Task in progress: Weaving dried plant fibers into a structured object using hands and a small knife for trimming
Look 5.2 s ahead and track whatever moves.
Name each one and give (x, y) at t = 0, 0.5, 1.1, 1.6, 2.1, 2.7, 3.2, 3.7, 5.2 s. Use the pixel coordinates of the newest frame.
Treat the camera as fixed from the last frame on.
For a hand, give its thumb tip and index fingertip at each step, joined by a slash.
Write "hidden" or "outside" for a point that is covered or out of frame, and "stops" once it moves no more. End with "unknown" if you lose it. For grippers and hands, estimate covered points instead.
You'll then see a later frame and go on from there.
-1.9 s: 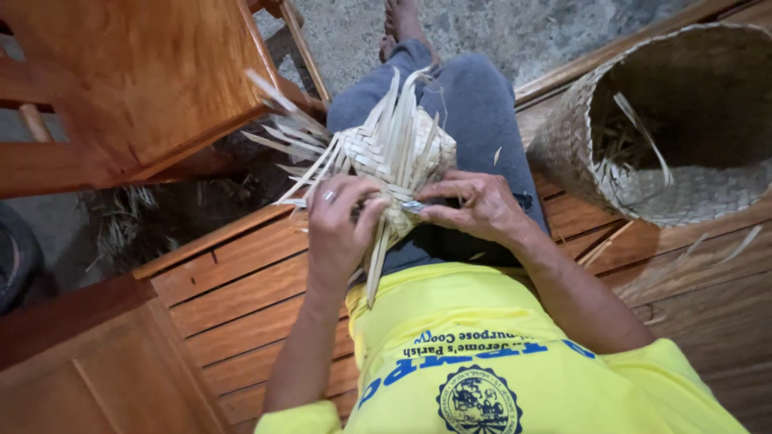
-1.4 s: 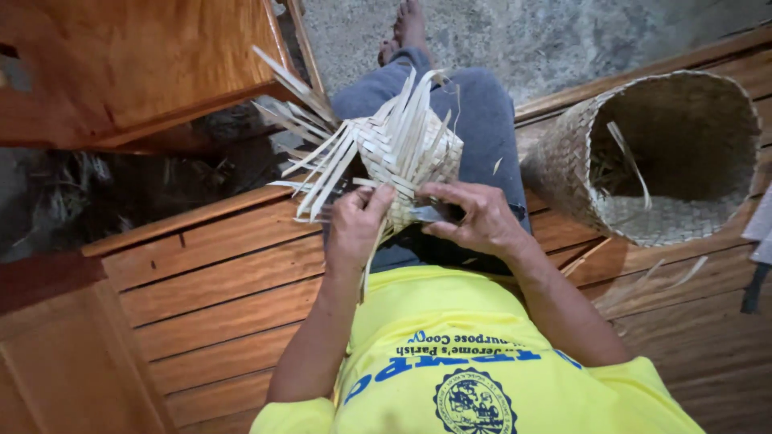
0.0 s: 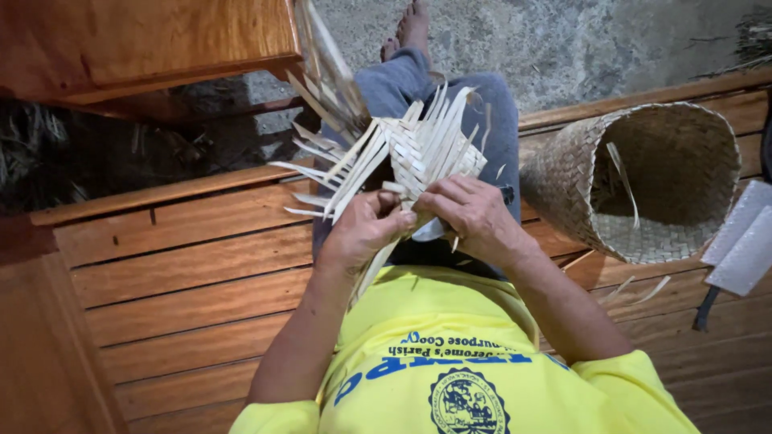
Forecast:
small knife: (432, 230) (453, 271) (677, 244) (431, 207) (433, 207) (433, 204) (436, 203) (437, 204) (441, 199)
left hand: (416, 217)/(411, 209) (406, 210)/(403, 205) (407, 209)/(401, 185) (411, 210)/(396, 207) (394, 198)/(396, 187) (405, 198)/(409, 204) (405, 202)/(405, 197) (410, 201)/(417, 200) (410, 224)/(413, 223)
right hand: (430, 215)/(416, 201) (447, 266)/(450, 242) outside/(696, 181) (435, 209)/(432, 195) (436, 211)/(431, 195) (440, 207)/(435, 196) (444, 207)/(438, 193) (442, 207)/(439, 195) (430, 208)/(445, 195)

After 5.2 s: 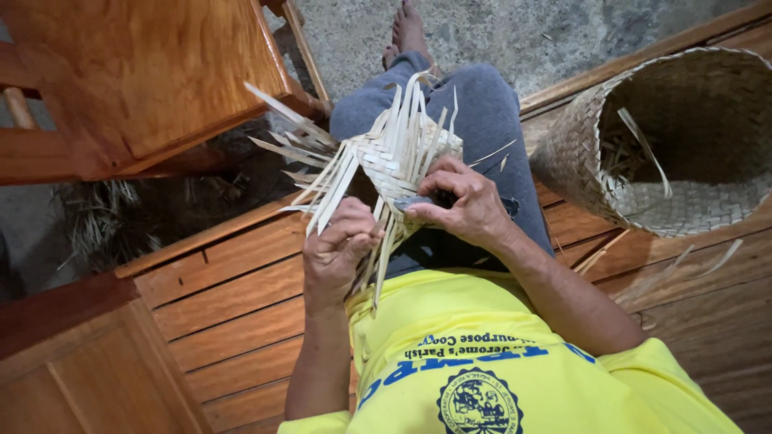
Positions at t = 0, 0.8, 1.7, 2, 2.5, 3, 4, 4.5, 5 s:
partly woven palm-leaf basket with loose strips: (393, 163) (393, 162) (391, 159) (392, 159) (393, 159) (391, 159) (402, 152) (374, 164) (360, 167)
small knife: (417, 201) (418, 202) (416, 203) (415, 203) (415, 203) (413, 204) (415, 220) (384, 237) (441, 275)
left hand: (375, 235)/(383, 233) (363, 217)/(359, 220) (363, 220)/(360, 221) (367, 216)/(363, 210) (374, 207)/(370, 207) (368, 205)/(366, 204) (383, 198)/(398, 187) (346, 192)/(353, 184) (338, 192)/(333, 175)
right hand: (407, 213)/(421, 197) (407, 211)/(420, 197) (407, 211)/(418, 197) (405, 212)/(417, 198) (406, 213)/(418, 198) (406, 214)/(415, 199) (422, 213)/(400, 199) (394, 223)/(386, 209) (451, 266)/(457, 259)

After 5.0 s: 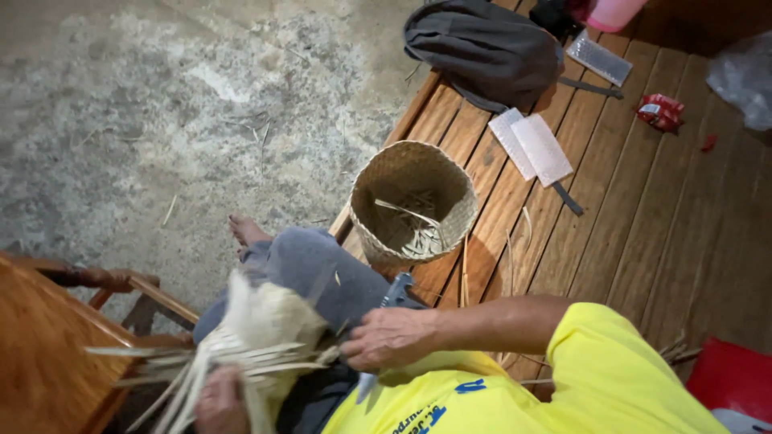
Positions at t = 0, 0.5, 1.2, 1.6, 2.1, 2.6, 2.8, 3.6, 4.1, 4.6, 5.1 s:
partly woven palm-leaf basket with loose strips: (259, 344) (262, 313) (276, 324) (285, 340) (279, 327) (269, 327) (266, 324) (307, 345) (308, 350) (299, 353) (299, 350)
small knife: (367, 383) (326, 349) (314, 347) (324, 352) (313, 349) (305, 343) (302, 338) (328, 364) (343, 358) (345, 359) (319, 359)
left hand: (252, 379)/(238, 369) (245, 362)/(247, 352) (294, 361)/(287, 353) (285, 375)/(280, 362) (303, 367)/(290, 357) (293, 370)/(297, 377) (283, 370)/(289, 369) (294, 375)/(303, 371) (295, 369)/(299, 367) (300, 372)/(296, 364) (289, 367)/(265, 351)
right hand: (369, 370)/(370, 360) (338, 347)/(314, 345) (315, 356)/(308, 339) (316, 369)/(308, 350) (322, 366)/(314, 341) (308, 357)/(308, 343) (304, 359)/(302, 338) (350, 371)/(324, 359) (341, 368)/(341, 362) (327, 376)/(329, 379) (323, 361)/(310, 349)

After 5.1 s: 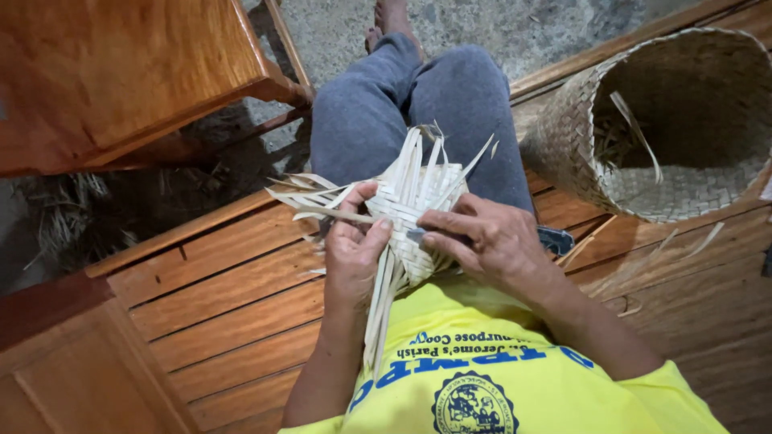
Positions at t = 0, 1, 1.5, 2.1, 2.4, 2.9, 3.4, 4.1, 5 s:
left hand: (388, 220)/(371, 185) (403, 227)/(380, 181) (401, 233)/(389, 202) (398, 246)/(407, 225) (403, 250)/(413, 237) (404, 228)/(400, 236) (398, 236)/(394, 237) (398, 232)/(394, 233) (392, 236)/(389, 239)

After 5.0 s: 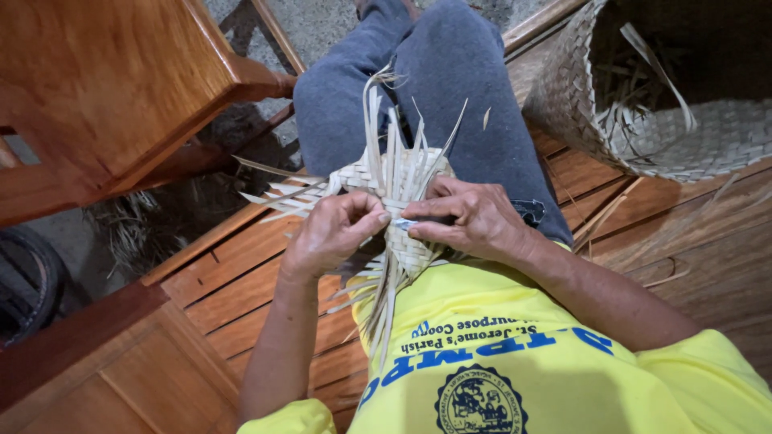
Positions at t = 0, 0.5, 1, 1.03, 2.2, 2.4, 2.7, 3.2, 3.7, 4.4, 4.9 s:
partly woven palm-leaf basket with loose strips: (396, 198) (395, 192) (381, 191) (381, 192) (391, 182) (390, 180) (391, 181) (391, 181) (389, 186) (386, 181) (382, 184)
small knife: (414, 223) (410, 218) (408, 219) (408, 220) (416, 204) (415, 205) (418, 206) (421, 203) (435, 201) (420, 228) (424, 240)
left hand: (382, 221)/(380, 224) (381, 217)/(376, 221) (366, 216)/(361, 220) (367, 215)/(363, 219) (379, 201)/(375, 206) (379, 200)/(374, 205) (378, 201)/(370, 205) (387, 199)/(382, 204) (398, 213)/(377, 210) (393, 208)/(387, 217) (386, 211)/(383, 211)
right hand: (415, 232)/(401, 212) (416, 232)/(402, 212) (418, 232)/(408, 211) (417, 232)/(407, 211) (417, 216)/(407, 194) (418, 216)/(405, 194) (423, 220)/(407, 198) (425, 216)/(411, 193) (426, 227)/(413, 186) (408, 203)/(389, 210) (409, 215)/(393, 213)

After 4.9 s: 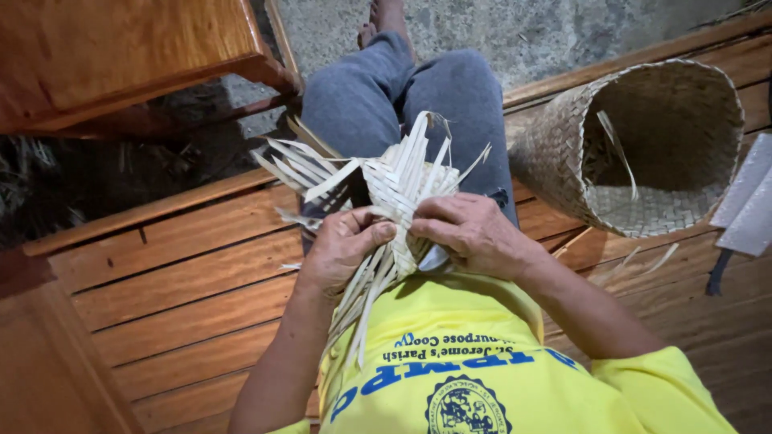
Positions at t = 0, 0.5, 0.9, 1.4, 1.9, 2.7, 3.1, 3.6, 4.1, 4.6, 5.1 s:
small knife: (434, 258) (473, 284) (442, 238) (446, 237) (443, 236) (441, 238) (440, 238) (440, 237) (438, 233) stops
left hand: (394, 226)/(389, 226) (387, 223)/(390, 227) (364, 227)/(370, 188) (379, 245)/(384, 236) (380, 233)/(375, 240) (363, 242)/(356, 248) (369, 235)/(363, 242) (381, 219)/(378, 226) (384, 219)/(378, 224) (372, 224)/(370, 224) (385, 208)/(372, 194)
right hand: (426, 232)/(407, 227) (461, 281)/(455, 259) (424, 248)/(421, 213) (424, 243)/(422, 212) (423, 242)/(421, 212) (423, 245)/(419, 216) (422, 247)/(420, 216) (421, 245)/(419, 213) (420, 243)/(417, 215) stops

